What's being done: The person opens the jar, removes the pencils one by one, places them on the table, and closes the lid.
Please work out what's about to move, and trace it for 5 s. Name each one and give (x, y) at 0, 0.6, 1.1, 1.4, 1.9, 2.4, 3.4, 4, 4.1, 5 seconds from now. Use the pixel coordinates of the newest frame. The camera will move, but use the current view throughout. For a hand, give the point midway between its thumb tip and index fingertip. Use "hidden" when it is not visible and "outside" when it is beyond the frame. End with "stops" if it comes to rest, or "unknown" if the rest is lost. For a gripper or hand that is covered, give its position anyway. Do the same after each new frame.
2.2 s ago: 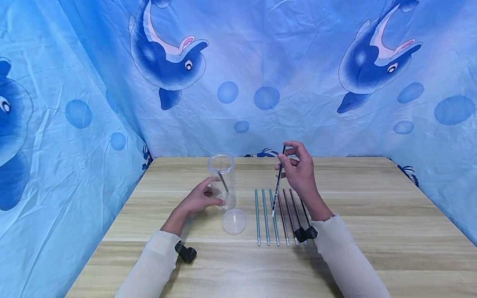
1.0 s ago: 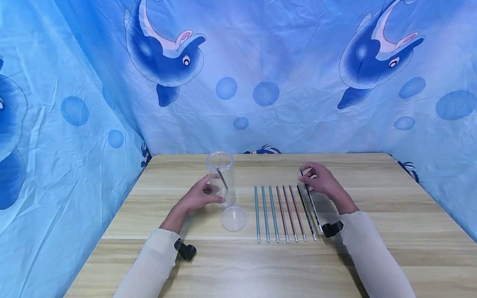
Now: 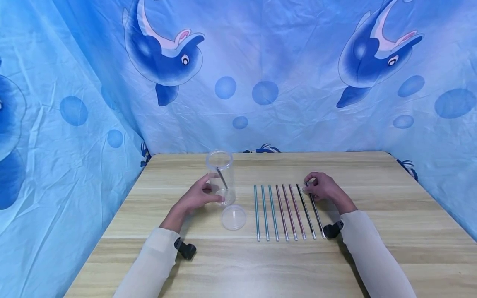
right hand: (301, 187) (301, 189) (301, 189) (300, 188) (304, 181) (299, 166) (272, 167) (242, 171) (234, 172) (211, 171)

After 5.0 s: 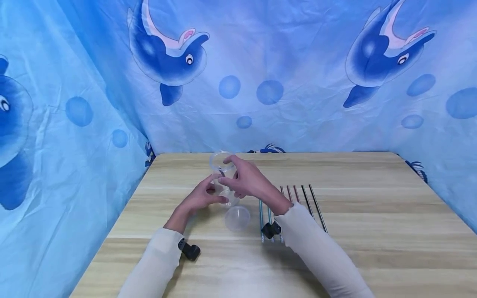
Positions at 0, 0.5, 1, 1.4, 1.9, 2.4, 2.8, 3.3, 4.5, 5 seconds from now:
dark blue pencil: (223, 175) (223, 175) (226, 178) (226, 181) (227, 179) (226, 175) (232, 161) (237, 156) (261, 149) (273, 155)
left hand: (221, 188) (222, 188) (221, 188) (222, 188) (222, 189) (222, 189) (221, 189) (222, 189) (220, 185) (219, 176)
right hand: (215, 172) (215, 174) (214, 174) (214, 173) (215, 170) (219, 159) (228, 145) (239, 138) (281, 123) (292, 129)

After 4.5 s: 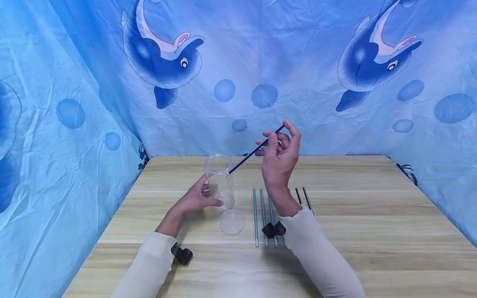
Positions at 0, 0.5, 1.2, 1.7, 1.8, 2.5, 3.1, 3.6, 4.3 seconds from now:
dark blue pencil: (255, 151) (267, 157) (292, 180) (315, 205) (318, 205) (325, 216) (324, 215) stops
right hand: (274, 126) (285, 132) (297, 147) (306, 170) (308, 174) (313, 188) (311, 191) stops

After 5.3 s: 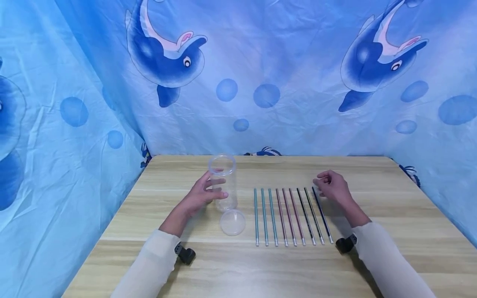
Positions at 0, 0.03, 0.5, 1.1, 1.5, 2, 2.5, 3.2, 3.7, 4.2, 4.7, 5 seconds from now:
clear round plastic lid: (233, 222) (233, 222) (233, 222) (233, 222) (230, 224) (230, 225) (230, 224) (232, 211) (232, 172) (222, 161) stops
right hand: (312, 179) (312, 179) (277, 185) (228, 225) (226, 231) (228, 232) (228, 231) (229, 213) (235, 170) (223, 157) (221, 158) (219, 160)

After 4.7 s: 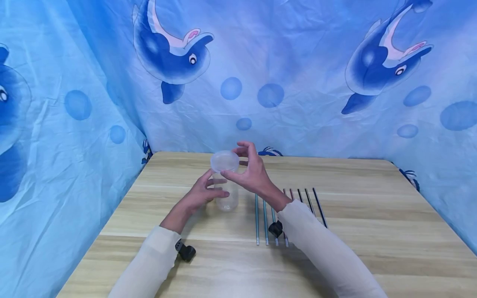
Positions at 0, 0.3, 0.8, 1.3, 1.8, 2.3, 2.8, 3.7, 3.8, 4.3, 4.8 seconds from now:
right hand: (226, 157) (223, 159) (229, 151) (230, 154) (224, 159) (231, 152) (228, 158) (235, 154) (237, 155) (235, 156) (228, 161)

